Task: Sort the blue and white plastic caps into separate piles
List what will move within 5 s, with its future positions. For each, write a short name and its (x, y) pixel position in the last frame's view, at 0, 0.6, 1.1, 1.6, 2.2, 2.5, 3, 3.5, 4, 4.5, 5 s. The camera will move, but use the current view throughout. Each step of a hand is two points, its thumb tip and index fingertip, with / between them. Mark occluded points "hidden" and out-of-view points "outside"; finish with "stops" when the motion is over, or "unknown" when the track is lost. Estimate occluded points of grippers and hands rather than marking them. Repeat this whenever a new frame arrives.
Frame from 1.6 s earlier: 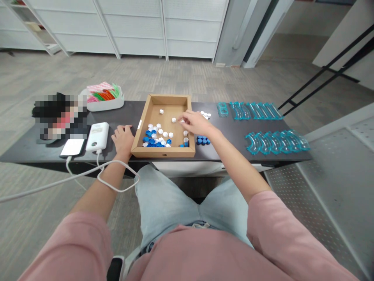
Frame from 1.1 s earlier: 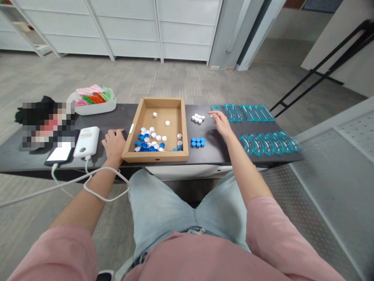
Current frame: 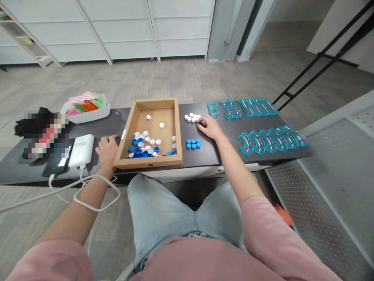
white plastic cap: (158, 141) (158, 141) (158, 141) (156, 134) (197, 122) hidden hidden hidden hidden hidden hidden
white plastic cap: (161, 125) (161, 125) (161, 125) (161, 125) (161, 125) (161, 125) (161, 125) (161, 125) (155, 125) (199, 115) (199, 117)
right hand: (198, 126)/(196, 123) (195, 127)/(189, 122) (180, 125)/(177, 124) (158, 135)/(151, 136) (197, 125)/(197, 121) (185, 124)/(189, 112) (186, 116)/(187, 106) (184, 113)/(183, 108) (155, 128)/(152, 129) (197, 115)/(196, 115) (202, 120)/(200, 117)

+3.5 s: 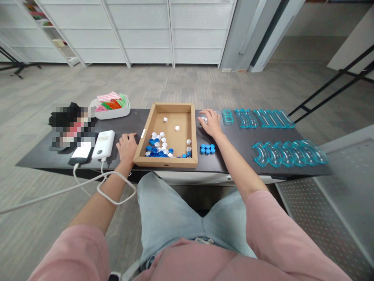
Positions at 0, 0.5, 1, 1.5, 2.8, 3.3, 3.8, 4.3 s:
white plastic cap: (177, 128) (171, 128) (214, 122) (213, 124) hidden hidden hidden hidden
white plastic cap: (165, 119) (165, 119) (165, 119) (165, 119) (197, 116) (212, 128) (209, 126) hidden
right hand: (200, 118)/(199, 114) (170, 130)/(167, 131) (212, 122)/(211, 121) (216, 127)/(214, 124) (197, 117)/(196, 118) (212, 131)/(212, 130) (211, 131)/(210, 129) (183, 135)/(179, 134)

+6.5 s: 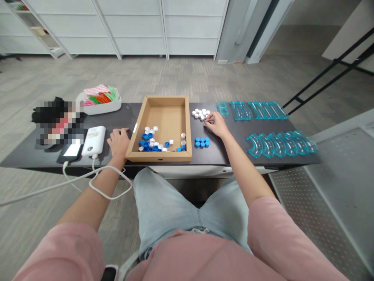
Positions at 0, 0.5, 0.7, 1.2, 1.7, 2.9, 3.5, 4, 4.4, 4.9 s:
white plastic cap: (171, 142) (171, 142) (170, 142) (204, 114) (210, 119) hidden hidden hidden hidden hidden
blue plastic cap: hidden hidden hidden (165, 145) (165, 145) (165, 145) (165, 145) (165, 145) (165, 145) (173, 125)
right hand: (204, 123)/(208, 119) (174, 135)/(173, 135) (170, 143)/(169, 144) (200, 118)/(206, 112) (205, 121)/(212, 117) (204, 126)/(202, 122) (204, 126)/(200, 124) (204, 126)/(201, 124) (172, 138)/(168, 137) (172, 127)/(168, 128)

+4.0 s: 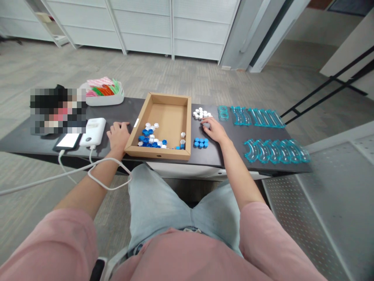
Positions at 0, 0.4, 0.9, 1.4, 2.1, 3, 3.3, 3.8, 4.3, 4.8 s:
blue plastic cap: (164, 142) (164, 142) (175, 123) (211, 142) stops
left hand: (128, 129)/(127, 125) (127, 129)/(128, 124) (128, 129)/(128, 124) (129, 129)/(129, 126) (116, 128)/(122, 123) (156, 133)/(151, 133) (154, 132)/(151, 132) (154, 132)/(151, 131) stops
right hand: (204, 128)/(201, 125) (172, 136)/(168, 135) (174, 125)/(170, 125) (211, 143)/(215, 143) (215, 139)/(216, 138) stops

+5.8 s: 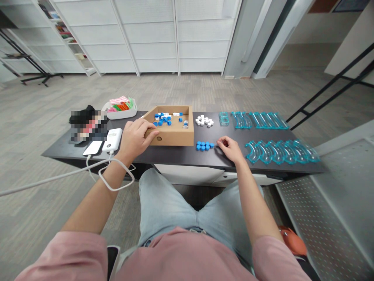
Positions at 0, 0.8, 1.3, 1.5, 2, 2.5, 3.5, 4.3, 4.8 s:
shallow cardboard tray: (168, 126) (169, 126) (168, 133) stops
white plastic cap: hidden hidden hidden hidden (149, 148) (149, 148) (173, 125) (209, 125) (205, 125)
left hand: (156, 131)/(155, 131) (158, 131)/(157, 131) (161, 151)/(162, 152) (162, 157)/(164, 156) (139, 133)/(139, 130) stops
right hand: (217, 142)/(218, 144) (217, 142)/(218, 144) (217, 142)/(218, 144) (216, 142)/(218, 144) (206, 136)/(207, 138) (149, 155)/(151, 148) (174, 127)/(173, 126) (210, 135)/(210, 131) (208, 133)/(204, 129)

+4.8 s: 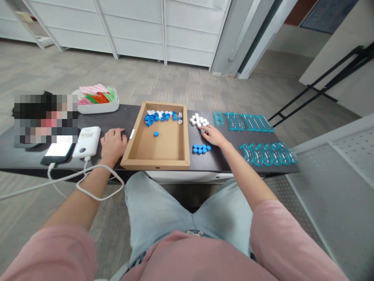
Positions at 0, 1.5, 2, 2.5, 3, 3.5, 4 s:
blue plastic cap: (156, 133) (214, 153) hidden hidden hidden hidden hidden
bunch of blue plastic caps: (200, 149) (200, 149) (198, 150) (208, 145) (203, 145) stops
right hand: (202, 134)/(198, 129) (211, 157)/(209, 148) (191, 157)/(193, 141) (203, 145)/(203, 141) (197, 131)/(196, 126) (164, 123)/(162, 121) (179, 131)/(177, 127)

